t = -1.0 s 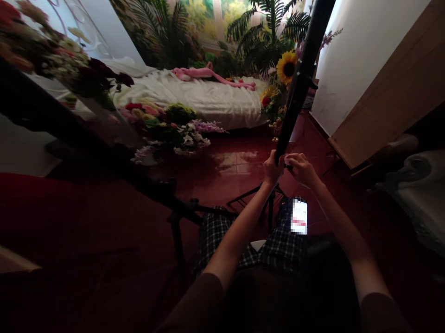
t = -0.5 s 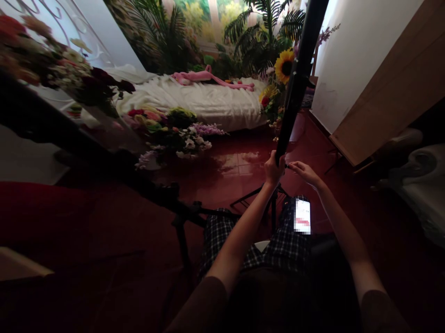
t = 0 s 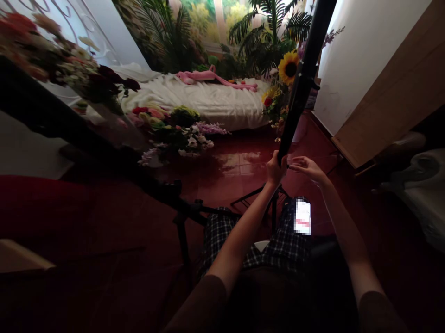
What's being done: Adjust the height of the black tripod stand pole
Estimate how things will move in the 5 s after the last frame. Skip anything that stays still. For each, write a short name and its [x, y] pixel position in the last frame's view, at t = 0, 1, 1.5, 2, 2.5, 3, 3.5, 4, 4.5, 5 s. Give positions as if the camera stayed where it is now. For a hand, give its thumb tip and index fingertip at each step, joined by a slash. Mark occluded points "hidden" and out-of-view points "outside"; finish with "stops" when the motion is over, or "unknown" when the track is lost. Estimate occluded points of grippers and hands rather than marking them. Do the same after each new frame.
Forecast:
black tripod stand pole: [295, 111] [295, 113] [293, 118] stops
right hand: [290, 168]/[291, 164] [288, 175]/[287, 180] [295, 125]/[314, 103] [284, 89]/[289, 91] [273, 138]/[276, 133] [289, 175]/[293, 159] [293, 162]/[293, 155] [292, 170]/[291, 165] [291, 169]/[291, 165] [293, 162]/[291, 178]

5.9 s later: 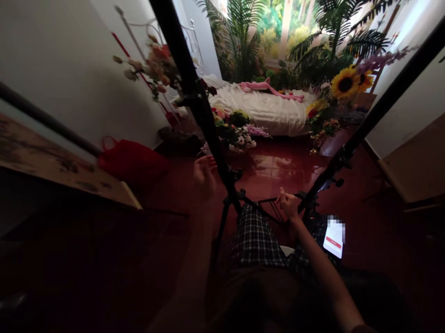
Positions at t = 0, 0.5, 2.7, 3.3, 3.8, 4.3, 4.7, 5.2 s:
black tripod stand pole: [207, 120] [211, 122] [209, 118] [208, 120] [208, 120] [210, 123] [209, 122] [213, 136]
left hand: [203, 158]/[213, 160] [218, 154]/[226, 158] [231, 156]/[233, 159] [230, 155]/[231, 156] [230, 155]/[231, 157] [230, 156]/[231, 156] [228, 166]/[225, 165] [281, 197]/[275, 189]
right hand: [282, 188]/[277, 204] [240, 170]/[239, 177] [223, 167]/[223, 153] [245, 183]/[240, 170] [237, 173]/[241, 173] [236, 166]/[239, 180] [279, 180]/[275, 185] [333, 188]/[327, 189]

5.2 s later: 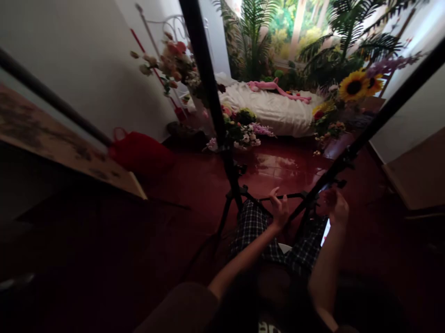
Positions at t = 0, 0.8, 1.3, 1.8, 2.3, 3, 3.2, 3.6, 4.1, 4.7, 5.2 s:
black tripod stand pole: [363, 138] [357, 132] [360, 131] [362, 128] [359, 134] [362, 132] [364, 132] [363, 134] [366, 132] [365, 134] [363, 136]
left hand: [283, 195]/[277, 187] [336, 174]/[331, 171] stops
right hand: [335, 189]/[330, 190] [344, 187]/[335, 188] [343, 180]/[350, 192] [338, 177]/[343, 190] [339, 187]/[339, 181] unknown

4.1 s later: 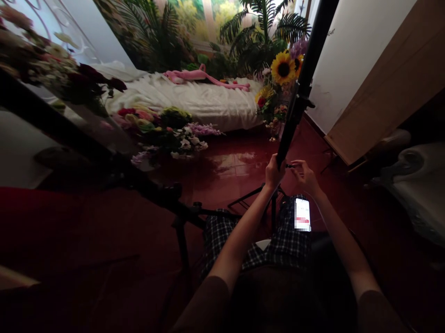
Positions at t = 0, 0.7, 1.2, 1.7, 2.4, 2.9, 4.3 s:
black tripod stand pole: [295, 113] [295, 115] [294, 118] [294, 120] [268, 160] stops
black tripod stand pole: [101, 154] [101, 154] [101, 154] [101, 154] [101, 154] [95, 149] [88, 146]
left hand: [285, 160]/[281, 156] [284, 160]/[281, 157] [284, 159]/[281, 158] [284, 160]/[281, 158] [185, 210]/[194, 209] [138, 185]/[152, 181] [154, 185]/[157, 183]
right hand: [291, 169]/[293, 163] [293, 163]/[291, 164] [292, 171]/[290, 165] [292, 163]/[290, 169] [294, 166]/[294, 171] [237, 189]/[241, 193] [183, 191]/[192, 191]

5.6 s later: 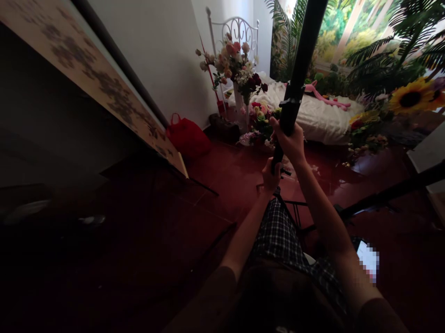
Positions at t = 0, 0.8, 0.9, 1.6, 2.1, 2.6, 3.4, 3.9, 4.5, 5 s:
black tripod stand pole: [287, 122] [285, 127] [284, 126] [286, 125] [286, 120] [286, 125] [287, 125] [288, 126] [284, 135] [288, 131]
left hand: [278, 162]/[278, 162] [278, 162]/[277, 162] [278, 163]/[277, 163] [278, 162]/[278, 162] [278, 163]/[277, 163] [277, 163]/[277, 163] [278, 162]/[278, 162] [278, 162]/[277, 161] [274, 178]/[272, 174] [337, 206]/[337, 196]
right hand: [271, 121]/[274, 126] [285, 180]/[287, 168] [285, 180]/[289, 167] [290, 167]/[287, 177] [287, 176]/[289, 169] [288, 179]/[288, 168] [286, 176]/[288, 167] [285, 178]/[287, 167] [389, 208]/[383, 201] [408, 222]/[397, 216]

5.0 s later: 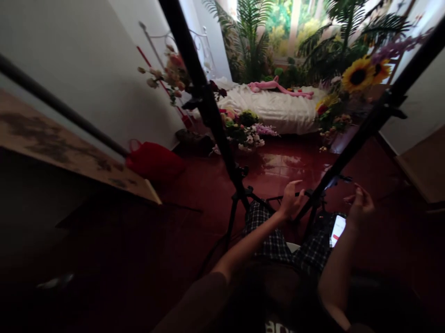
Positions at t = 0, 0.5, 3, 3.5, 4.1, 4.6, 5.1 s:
black tripod stand pole: [362, 135] [360, 128] [362, 128] [358, 130] [359, 129] [362, 126] [362, 125]
left hand: [303, 191]/[302, 182] [341, 169]/[337, 169] [338, 171]/[335, 165] [338, 171]/[335, 165] [338, 172]/[335, 164] [341, 170]/[336, 166] [341, 169]/[336, 166]
right hand: [361, 189]/[354, 186] [359, 182]/[341, 191] [331, 145]/[333, 140] unknown

